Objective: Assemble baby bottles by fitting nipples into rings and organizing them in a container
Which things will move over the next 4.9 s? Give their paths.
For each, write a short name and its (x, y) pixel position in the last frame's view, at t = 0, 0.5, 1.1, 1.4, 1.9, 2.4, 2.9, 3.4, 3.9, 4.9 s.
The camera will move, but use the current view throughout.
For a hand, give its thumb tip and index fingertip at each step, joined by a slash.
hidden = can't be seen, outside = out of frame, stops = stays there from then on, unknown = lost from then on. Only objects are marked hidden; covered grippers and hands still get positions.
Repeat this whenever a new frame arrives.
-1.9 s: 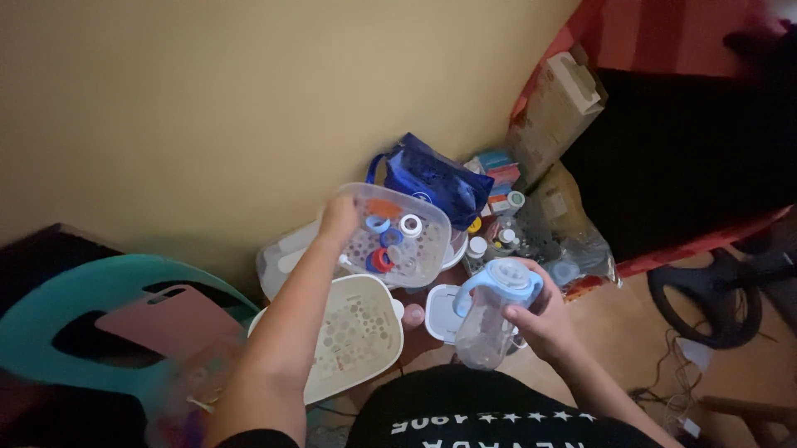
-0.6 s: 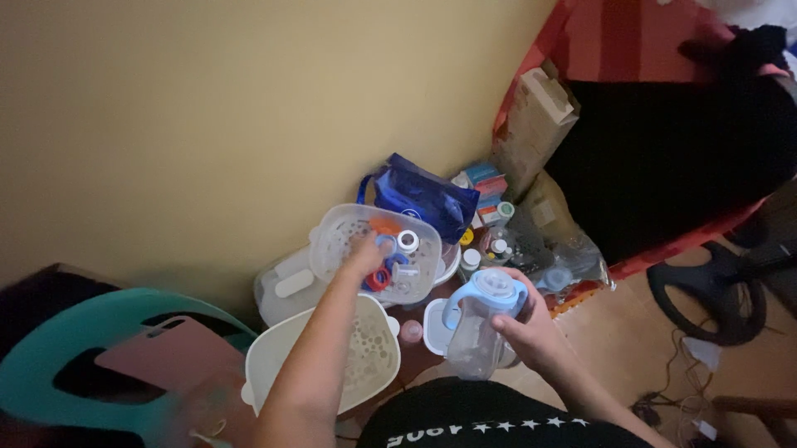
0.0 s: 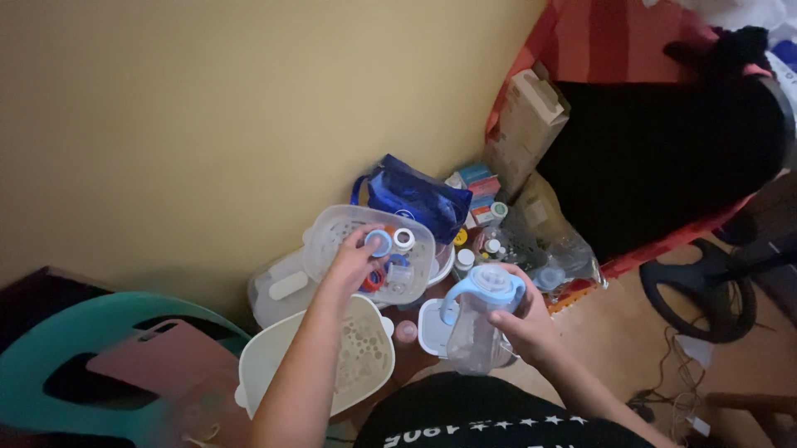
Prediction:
clear baby bottle with blue handles: (481, 320) (463, 322) (458, 337) (455, 341) (448, 341) (451, 298) (443, 304) (440, 303) (431, 317) (449, 323)
light blue ring with nipple and straw: (377, 243) (373, 259) (461, 295) (461, 303) (455, 306) (414, 235) (409, 250) (405, 250) (398, 257) (413, 322)
left hand: (378, 238)/(382, 228) (378, 250)/(379, 240) (455, 289)/(476, 265) (461, 295)/(462, 275) (462, 320)/(452, 284) (385, 210)/(421, 208) (410, 246)/(418, 230) (405, 248)/(412, 229) (409, 264)/(409, 243) (427, 333)/(419, 276)
right hand: (490, 317)/(487, 270) (473, 317)/(471, 269) (454, 325)/(453, 274) (455, 327)/(452, 277) (451, 353)/(440, 286) (438, 318)/(451, 241) (429, 324)/(446, 246) (425, 333)/(449, 249) (425, 346)/(443, 257) (424, 348)/(427, 308)

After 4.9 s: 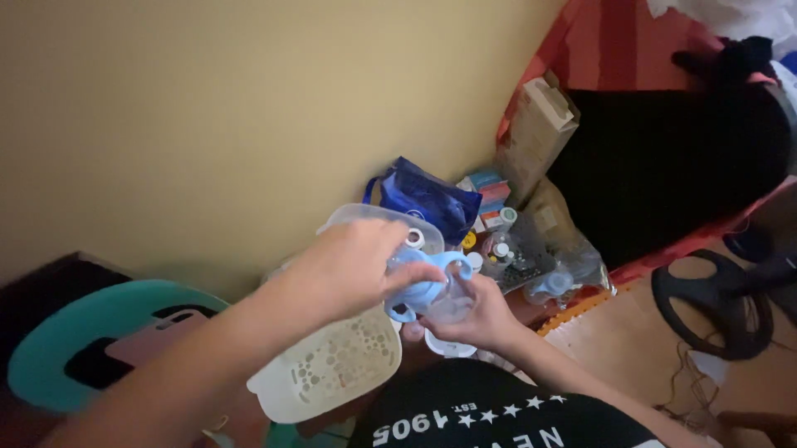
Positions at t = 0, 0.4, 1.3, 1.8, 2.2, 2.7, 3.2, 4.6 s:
clear baby bottle with blue handles: (446, 296) (449, 281) (470, 315) (447, 301) (453, 303) (447, 296) (448, 293) (485, 320)
light blue ring with nipple and straw: (415, 276) (405, 272) (411, 294) (409, 270) (408, 282) (404, 272) (398, 275) (493, 263)
left hand: (427, 291)/(421, 240) (416, 296)/(424, 233) (401, 322)/(447, 288) (419, 297)/(409, 246) (397, 300)/(443, 260) (415, 295)/(407, 252) (391, 304)/(427, 251) (400, 321)/(402, 313)
right hand: (422, 319)/(426, 282) (431, 321)/(431, 273) (475, 364)/(447, 316) (430, 337)/(425, 290) (430, 336)/(424, 290) (430, 329)/(430, 284) (434, 323)/(435, 272) (474, 338)/(473, 292)

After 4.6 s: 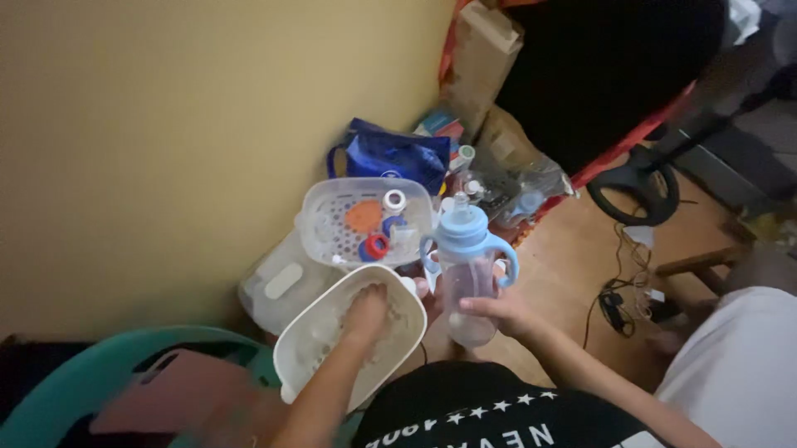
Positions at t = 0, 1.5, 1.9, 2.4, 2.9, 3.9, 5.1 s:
clear baby bottle with blue handles: (468, 284) (450, 339) (455, 323) (449, 314) (449, 273) (432, 312) (487, 310)
light blue ring with nipple and straw: (462, 224) (420, 325) (423, 310) (414, 303) (441, 252) (406, 253) (435, 291)
clear dome bottle cap: hidden (397, 323) (403, 305) (388, 300) (309, 233) (359, 260) (395, 298)
left hand: (381, 299)/(382, 291) (420, 362)/(421, 295) (424, 330)/(430, 279) (418, 333)/(397, 265) (346, 262)/(326, 229) (412, 294)/(394, 243) (451, 323)/(428, 273)
right hand: (462, 306)/(449, 258) (445, 375)/(434, 318) (447, 360)/(435, 300) (444, 341)/(437, 279) (430, 302)/(438, 245) (428, 341)/(399, 313) (493, 287)/(426, 264)

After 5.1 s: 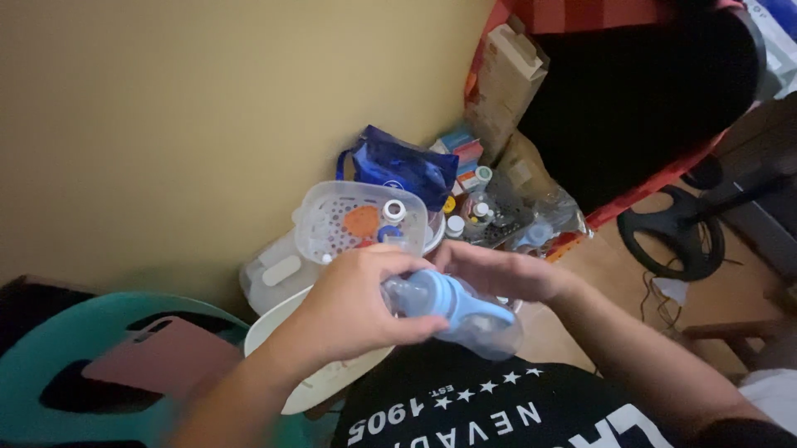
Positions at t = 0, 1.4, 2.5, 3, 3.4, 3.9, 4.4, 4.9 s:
clear baby bottle with blue handles: (477, 321) (436, 329) (456, 322) (457, 318) (459, 325) (452, 332) (458, 354) (451, 382)
light blue ring with nipple and straw: (430, 295) (385, 238) (399, 241) (404, 250) (407, 264) (399, 245) (400, 266) (409, 292)
clear dome bottle cap: (391, 296) hidden hidden hidden hidden hidden (357, 307) hidden
left hand: (439, 327)/(426, 278) (381, 257)/(373, 214) (373, 242)/(350, 209) (389, 252)/(390, 240) (381, 256)/(377, 259) (395, 258)/(376, 242) (400, 288)/(383, 266) (407, 306)/(391, 303)
right hand: (486, 299)/(429, 271) (419, 247)/(379, 239) (410, 244)/(384, 224) (430, 205)/(385, 231) (408, 244)/(386, 259) (420, 235)/(391, 242) (420, 271)/(395, 245) (422, 294)/(400, 278)

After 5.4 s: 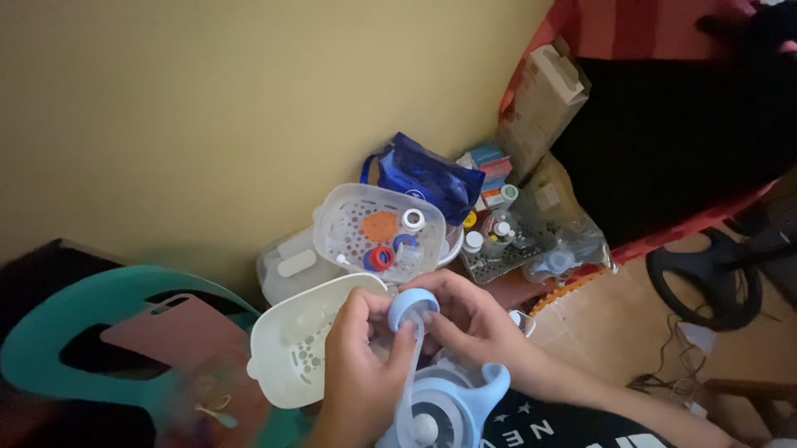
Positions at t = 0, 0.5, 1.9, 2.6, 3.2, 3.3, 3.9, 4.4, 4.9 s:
clear baby bottle with blue handles: (446, 406) (448, 404) (478, 350) (460, 358) (458, 357) (456, 358) (455, 359) (454, 357) (473, 350)
light blue ring with nipple and straw: (413, 310) (421, 315) (470, 281) (448, 313) (441, 315) (430, 274) (412, 268) (417, 270) (410, 248)
clear dome bottle cap: hidden hidden hidden (390, 329) (387, 333) (362, 360) (345, 340) (370, 352) (392, 334)
left hand: (415, 326)/(397, 315) (416, 323)/(406, 319) (456, 343)/(463, 296) (457, 364)/(465, 283) (455, 361)/(453, 286) (435, 306)/(439, 286) (393, 229)/(424, 283) (408, 252)/(416, 288) (423, 257)/(397, 239)
right hand: (425, 319)/(407, 292) (424, 316)/(415, 306) (516, 316)/(428, 324) (498, 298)/(413, 323) (488, 297)/(423, 323) (494, 302)/(414, 342) (492, 300)/(415, 339) (481, 296)/(416, 303) (522, 345)/(436, 284)

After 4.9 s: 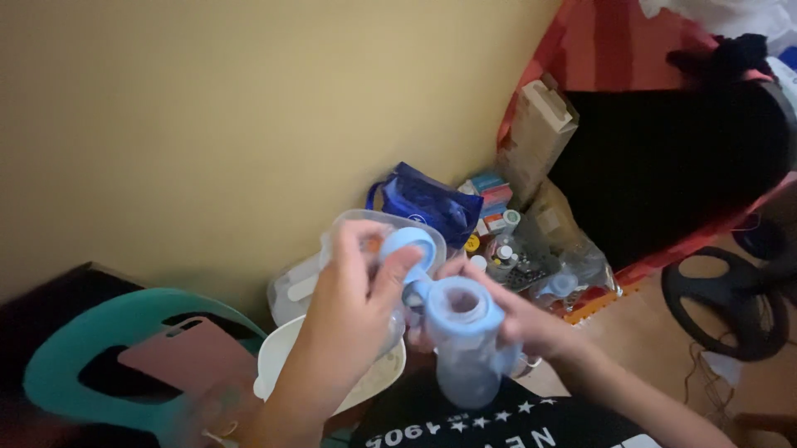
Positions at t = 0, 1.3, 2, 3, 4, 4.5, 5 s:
clear baby bottle with blue handles: (467, 345) (504, 412) (501, 417) (501, 417) (528, 375) (516, 347) (506, 349)
light blue ring with nipple and straw: (406, 250) (406, 311) (411, 323) (411, 315) (364, 264) (470, 197) (657, 203)
left hand: (418, 256)/(395, 243) (397, 315)/(390, 293) (402, 323)/(393, 310) (403, 324)/(397, 301) (357, 286)/(346, 249) (465, 230)/(430, 162) (644, 248)/(621, 152)
right hand: (509, 335)/(433, 287) (422, 307)/(420, 301) (421, 327)/(426, 314) (423, 331)/(428, 310) (489, 361)/(467, 413) (544, 275)/(459, 374) (516, 300)/(465, 367)

